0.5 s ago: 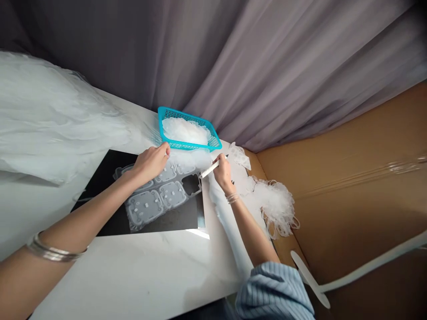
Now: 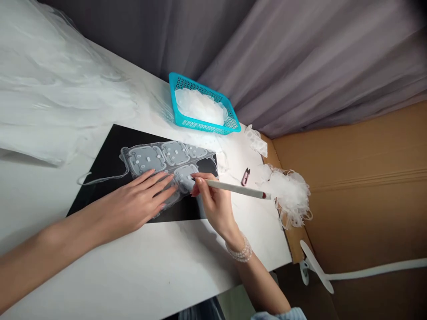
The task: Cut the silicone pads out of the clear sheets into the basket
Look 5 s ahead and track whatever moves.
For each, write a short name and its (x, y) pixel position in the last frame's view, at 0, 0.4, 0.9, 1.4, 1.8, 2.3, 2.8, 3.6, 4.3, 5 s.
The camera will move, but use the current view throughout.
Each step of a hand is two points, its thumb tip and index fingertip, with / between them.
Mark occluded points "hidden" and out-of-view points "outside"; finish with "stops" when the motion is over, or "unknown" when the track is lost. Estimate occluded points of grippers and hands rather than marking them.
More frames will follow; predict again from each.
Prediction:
white-handled craft knife: (232, 188) (215, 191) (205, 214) (182, 234) (230, 202) (261, 175) (227, 226) (237, 208) (230, 210) (242, 193)
translucent silicone pad: (186, 177) (184, 176) (184, 176) (184, 176) (189, 173) (231, 168) (180, 188) (177, 189) (177, 195) (179, 196)
left hand: (163, 204)/(176, 190) (164, 215)/(178, 195) (163, 215)/(176, 197) (160, 213)/(173, 200) (161, 217)/(175, 197) (161, 220)/(182, 200) (185, 166)/(197, 176) (202, 187)/(192, 182) (199, 194)/(190, 179) (200, 197)/(193, 201)
right hand: (201, 177)/(193, 178) (182, 184)/(181, 189) (180, 191)/(177, 197) (178, 194)/(171, 191) (205, 179)/(197, 171) (247, 167)/(249, 163) (200, 205)/(191, 198) (203, 187)/(229, 196) (203, 191)/(226, 203) (210, 188)/(214, 196)

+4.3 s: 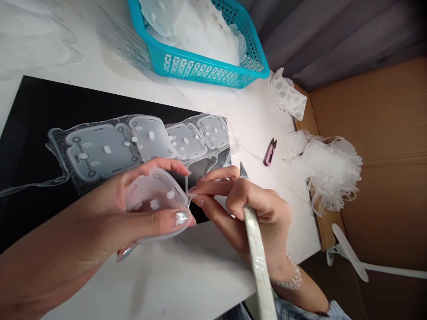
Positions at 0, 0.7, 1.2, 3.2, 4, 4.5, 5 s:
white-handled craft knife: (258, 253) (298, 226) (293, 264) hidden hidden hidden hidden
left hand: (192, 207)/(181, 169) (197, 206)/(188, 205) (181, 219)/(186, 209) (164, 209)/(158, 215) (168, 207)/(168, 206) (172, 208)/(176, 207) (168, 201)/(173, 187)
right hand: (200, 199)/(248, 229) (213, 199)/(221, 216) (195, 214)/(206, 227) (192, 225)/(188, 230) (198, 224)/(208, 219) (198, 224)/(209, 220) (190, 226)/(183, 207)

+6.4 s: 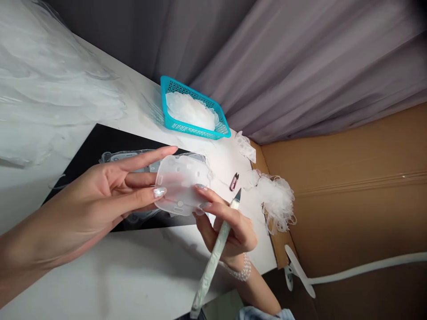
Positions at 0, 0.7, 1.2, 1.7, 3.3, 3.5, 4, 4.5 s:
white-handled craft knife: (215, 256) (247, 114) (246, 146) (219, 173) (248, 125) (212, 167) (229, 179) (213, 193)
clear silicone sheet of pads: (143, 169) (143, 169) (155, 179) (159, 179) (122, 141) (147, 178) (146, 175) (140, 179)
translucent silicone pad: (181, 185) (225, 105) hidden hidden hidden hidden hidden hidden
translucent silicone pad: hidden (138, 200) (139, 199) (142, 201) hidden (187, 169) (187, 175) (186, 176)
left hand: (165, 187)/(166, 151) (124, 138)/(126, 132) (119, 154)/(130, 145) (140, 163)/(138, 161) (150, 194)/(125, 155) (179, 234)/(176, 218) (175, 209)/(179, 189) (176, 211)/(179, 193)
right hand: (196, 210)/(201, 201) (235, 102)/(232, 106) (235, 137)/(228, 145) (219, 162)/(224, 162) (206, 104)/(226, 115) (195, 154)/(209, 156) (207, 172)/(196, 172) (189, 190)/(182, 190)

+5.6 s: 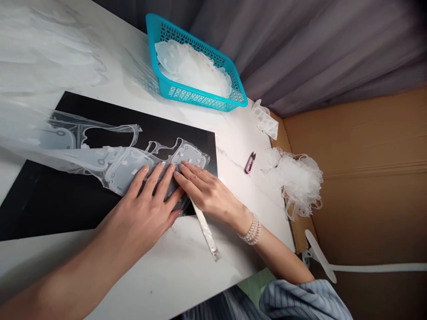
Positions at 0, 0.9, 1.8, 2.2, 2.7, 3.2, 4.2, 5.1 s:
white-handled craft knife: (204, 227) (211, 226) (215, 227) (276, 128) (290, 175) (281, 179) (271, 202) (232, 218)
clear silicone sheet of pads: (127, 164) (127, 164) (127, 164) (126, 156) (119, 149) stops
translucent silicone pad: (190, 158) (190, 158) (190, 158) (233, 135) (195, 165) (178, 179) (170, 183) (170, 183)
left hand: (179, 203)/(181, 182) (177, 203)/(179, 185) (178, 205)/(184, 183) (179, 206)/(188, 182) (168, 147)/(194, 172) (189, 173)/(193, 165) (189, 176)/(187, 172) (191, 179)/(187, 176)
right hand: (187, 188)/(176, 174) (191, 194)/(179, 181) (196, 191)/(180, 179) (257, 120)/(241, 129) (221, 174)/(204, 166) (260, 154)/(220, 161) (207, 180)/(201, 182) (195, 180)/(194, 185)

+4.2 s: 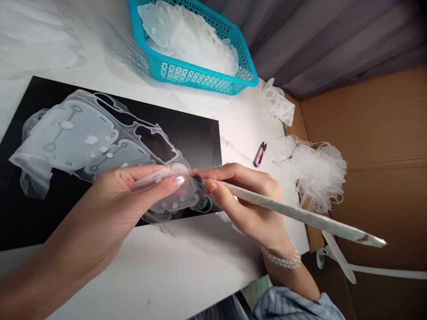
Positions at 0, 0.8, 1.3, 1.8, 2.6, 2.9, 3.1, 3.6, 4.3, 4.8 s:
white-handled craft knife: (294, 213) (239, 229) (228, 223) (231, 220) (260, 230) (255, 221) (234, 214) (250, 217) (215, 229) (255, 246)
clear silicone sheet of pads: (103, 142) (103, 142) (103, 142) (103, 142) (103, 142) (103, 142) (111, 146) stops
translucent silicone pad: (163, 182) (163, 184) (166, 185) (166, 185) (166, 184) (162, 185) (166, 195) (173, 219) (158, 246) (161, 224)
left hand: (185, 175)/(185, 168) (188, 178)/(184, 174) (188, 183)/(189, 190) unknown
right hand: (206, 181)/(199, 183) (191, 180)/(192, 185) (185, 183)/(194, 191) (195, 172)/(200, 185) (186, 200)/(195, 200) (195, 186)/(202, 194) (205, 173)/(207, 180) (188, 192)/(189, 199) (183, 194)/(183, 201) (197, 186)/(200, 196)

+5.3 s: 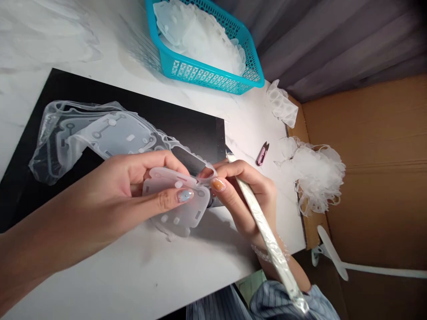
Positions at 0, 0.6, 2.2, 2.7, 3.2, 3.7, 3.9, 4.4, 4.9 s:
white-handled craft knife: (267, 233) (271, 234) (200, 228) (244, 176) (271, 203) (240, 188) (233, 186) (226, 190) (202, 240)
clear silicone sheet of pads: (125, 139) (123, 141) (145, 146) (151, 182) (165, 181) (155, 173) (152, 171) stops
translucent silicone pad: (177, 201) (184, 193) hidden hidden hidden hidden hidden hidden hidden
left hand: (178, 197)/(180, 182) (197, 179)/(194, 160) (136, 148)/(135, 108) (128, 238)/(161, 195) (167, 234)/(169, 199) (182, 214)/(193, 182) (180, 212)/(193, 182) (180, 216)/(191, 183) (180, 214)/(188, 185)
right hand: (209, 181)/(210, 187) (201, 183)/(206, 188) (206, 197)/(197, 205) (238, 156)/(237, 161) (242, 176)/(220, 158) (202, 183)/(196, 183) (199, 181)/(194, 183) (195, 181)/(190, 181) (194, 196)/(185, 182)

